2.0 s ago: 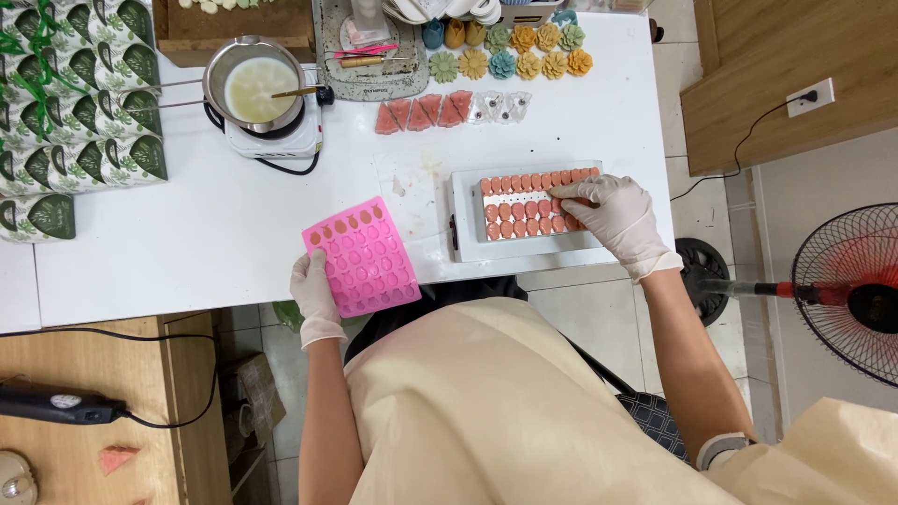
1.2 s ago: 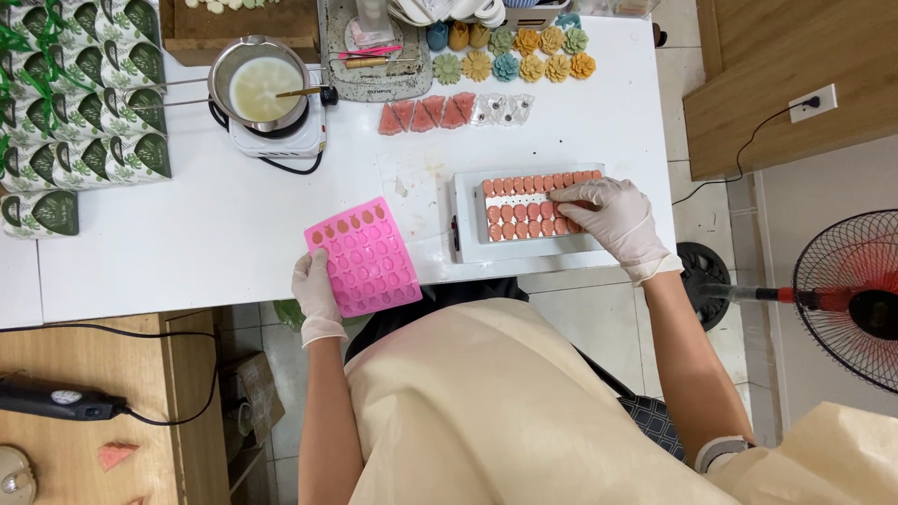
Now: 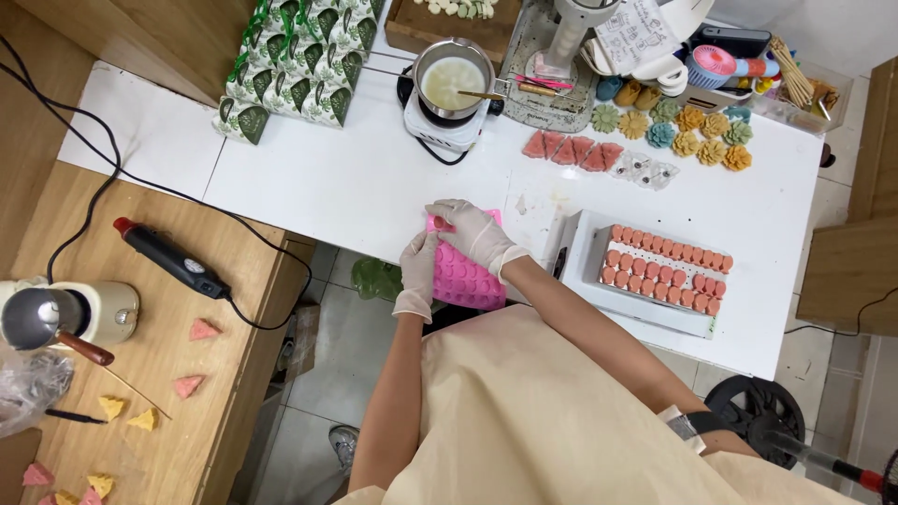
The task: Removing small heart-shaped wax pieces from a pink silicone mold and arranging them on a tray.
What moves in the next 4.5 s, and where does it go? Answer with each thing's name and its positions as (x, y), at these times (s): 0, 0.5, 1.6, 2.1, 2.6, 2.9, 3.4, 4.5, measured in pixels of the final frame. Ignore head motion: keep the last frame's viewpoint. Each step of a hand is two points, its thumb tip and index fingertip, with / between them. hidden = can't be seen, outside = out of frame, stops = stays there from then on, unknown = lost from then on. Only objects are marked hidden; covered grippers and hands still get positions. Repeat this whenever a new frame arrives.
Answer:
pink silicone mold: (464, 261) (463, 260) (448, 236) (465, 243) stops
small coral wax piece: (439, 223) (448, 220) (763, 283) (671, 275) (644, 275) (646, 274) (649, 274) hidden
small coral wax piece: hidden hidden (453, 200) (470, 206) stops
small coral wax piece: hidden hidden (465, 202) (483, 209) stops
small coral wax piece: hidden hidden (474, 207) (494, 212) stops
small coral wax piece: hidden hidden (484, 210) (505, 216) stops
left hand: (433, 234)/(435, 228) (437, 232)/(439, 224) (433, 221)/(412, 208) (574, 284)/(565, 263) (612, 302)/(606, 271) (611, 301)/(605, 272) (606, 301)/(601, 274) (619, 311)/(582, 256)
right hand: (443, 234)/(429, 208) (442, 229)/(437, 207) (765, 289)/(763, 272) (689, 282)/(677, 269) (655, 278)/(641, 274) (658, 275)/(645, 272) (660, 276)/(648, 271) (663, 270)/(654, 256)

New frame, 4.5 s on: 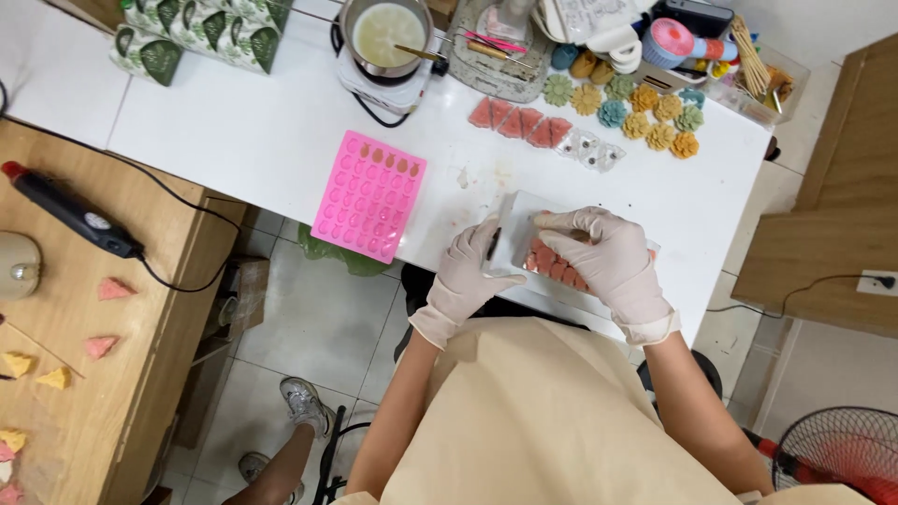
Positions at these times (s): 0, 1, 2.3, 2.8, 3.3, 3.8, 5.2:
pink silicone mold: (369, 196) (369, 206) (357, 199) (354, 189) (342, 183) stops
small coral wax piece: (365, 150) hidden (400, 167) (633, 254) (607, 253) (603, 252) hidden
small coral wax piece: (377, 156) hidden (358, 158) (354, 147) (345, 138) stops
small coral wax piece: (390, 160) hidden (370, 159) (367, 150) (358, 140) stops
small coral wax piece: (403, 164) hidden (383, 161) (380, 152) (371, 142) stops
small coral wax piece: (414, 170) hidden (395, 163) (393, 154) (385, 144) stops
left hand: (517, 275)/(488, 217) (358, 176)/(362, 172) (342, 161)/(342, 151) (360, 171)/(325, 142) (581, 284)/(599, 243) (588, 283)/(607, 246) (596, 284)/(622, 243)
right hand: (545, 239)/(541, 224) (352, 175)/(349, 136) (412, 167)/(406, 153) (650, 257)/(642, 247) (625, 263)/(619, 252) (617, 260)/(611, 246) (617, 259)/(626, 249)

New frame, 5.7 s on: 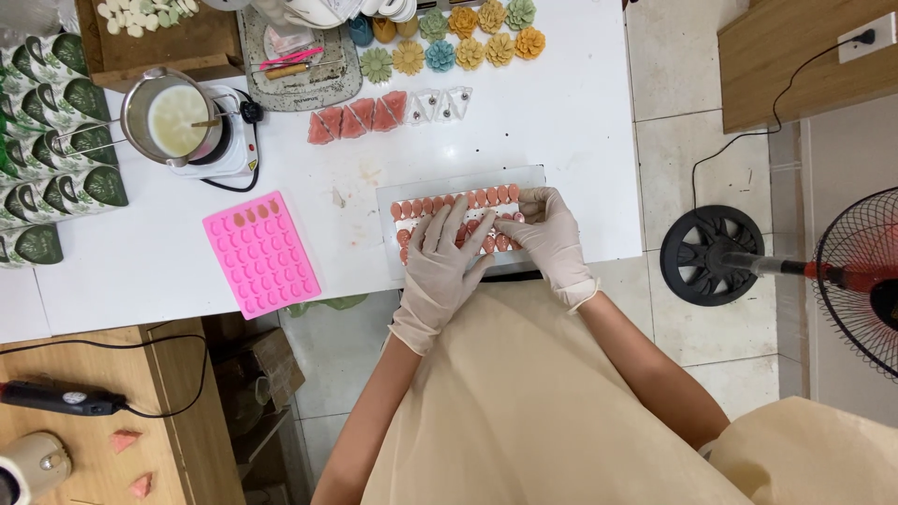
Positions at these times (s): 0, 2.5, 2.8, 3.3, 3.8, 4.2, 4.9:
pink silicone mold: (262, 255) (262, 255) (262, 255) (281, 250) (301, 250) (288, 258) (264, 258)
small coral wax piece: (239, 219) (239, 219) (239, 219) (256, 211) (293, 211) (292, 218) (289, 219)
small coral wax piece: (251, 215) (251, 215) (251, 215) (261, 208) hidden hidden (275, 213)
small coral wax piece: (262, 210) (262, 210) (262, 210) (272, 205) hidden hidden (286, 208)
small coral wax piece: (274, 206) (274, 206) (274, 206) (283, 200) hidden hidden (298, 203)
left hand: (489, 258)/(490, 212) (514, 265)/(506, 222) (398, 318)/(352, 300) (222, 237)/(177, 242) (255, 227)/(250, 213) (254, 231)/(245, 222) (254, 239)/(248, 223)
right hand: (498, 222)/(519, 199) (565, 228)/(550, 222) (548, 196)/(546, 162) (236, 260)/(224, 233) (231, 234)/(215, 206) (225, 241)/(214, 215) (221, 238)/(226, 213)

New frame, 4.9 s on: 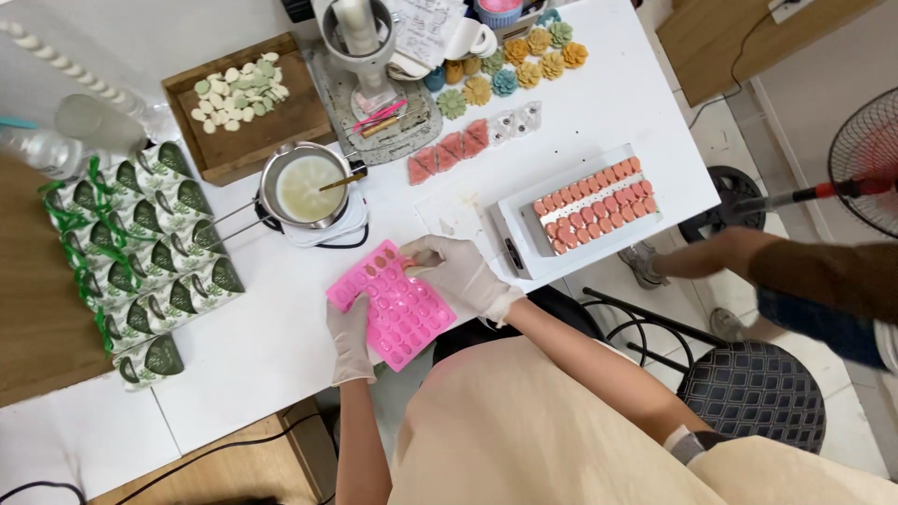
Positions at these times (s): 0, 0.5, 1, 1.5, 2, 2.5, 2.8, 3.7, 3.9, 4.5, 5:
small coral wax piece: (408, 262) (597, 221) (588, 215) (584, 214) (581, 214) hidden hidden hidden hidden hidden hidden
small coral wax piece: (370, 269) (367, 268) (371, 261) (371, 261) (371, 261) (373, 264) (362, 267) (376, 280) (381, 278) (372, 262) (516, 215)
left hand: (366, 294)/(353, 283) (357, 309)/(321, 317) (373, 330)/(338, 337) (374, 333)/(340, 340) (377, 332)/(344, 338) (362, 322)/(333, 328) (348, 295)/(305, 295) (371, 290)/(363, 286) (373, 290)/(364, 287) (366, 290)/(357, 283) (362, 293)/(353, 287)
right hand: (410, 274)/(404, 254) (605, 228)/(598, 215) (599, 217)/(587, 207) (594, 217)/(583, 209) (593, 217)/(581, 208) (593, 187)/(583, 190) (456, 277)/(443, 264) (374, 282)/(358, 272) (375, 280)/(361, 272) (375, 266)/(366, 258) (528, 220)/(519, 208)

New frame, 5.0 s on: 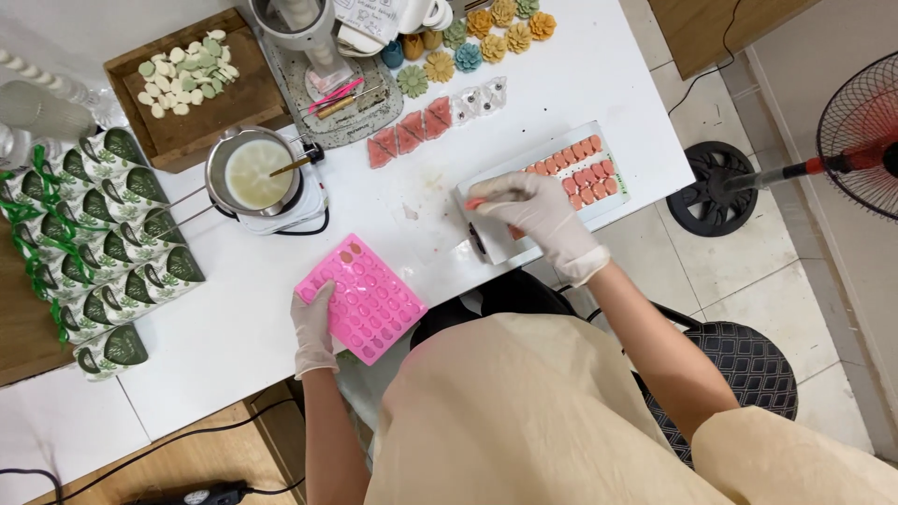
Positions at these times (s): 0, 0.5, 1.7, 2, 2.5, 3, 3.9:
small coral wax piece: (474, 203) (625, 132) (595, 144) (593, 145) (591, 161) stops
small coral wax piece: (345, 257) (353, 252) (354, 253) (354, 253) (350, 259) (344, 264) (332, 274)
left hand: (331, 283)/(323, 276) (337, 277)/(326, 271) (337, 279)/(326, 273) (338, 279)/(327, 273) (333, 275)/(329, 279) (350, 275)/(328, 275) (329, 273)/(320, 273)
right hand: (484, 209)/(477, 195) (635, 133)/(631, 122) (602, 143)/(594, 133) (601, 144)/(590, 132) (549, 137)/(539, 119) (364, 288)/(341, 265) (331, 286)/(312, 270)

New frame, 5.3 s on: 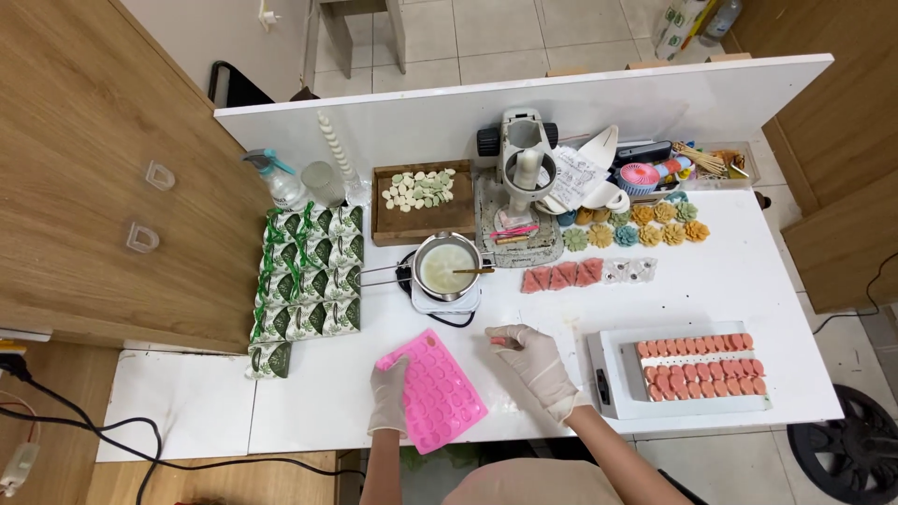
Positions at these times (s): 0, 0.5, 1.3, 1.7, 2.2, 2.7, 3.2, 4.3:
pink silicone mold: (431, 390) (420, 390) (453, 388) (459, 383) (454, 385) (427, 386) (438, 395) (441, 393)
small coral wax piece: (498, 339) (608, 341) (752, 367) (729, 366) (729, 359) hidden hidden hidden
small coral wax piece: (429, 339) (408, 339) (442, 344) (450, 340) (441, 341) (414, 342) (424, 350) (476, 345)
left hand: (406, 355)/(401, 356) (390, 369)/(352, 392) (491, 358)/(463, 354) (496, 359)/(467, 354) (479, 363)/(450, 362) (410, 404)/(378, 419) (424, 366)/(419, 357) (420, 367)/(418, 356)
right hand: (497, 352)/(493, 330) (614, 351)/(604, 330) (758, 378)/(753, 361) (733, 372)/(728, 358) (728, 368)/(724, 351) (686, 361)/(673, 347) (461, 377)/(455, 356) (476, 356)/(474, 340)

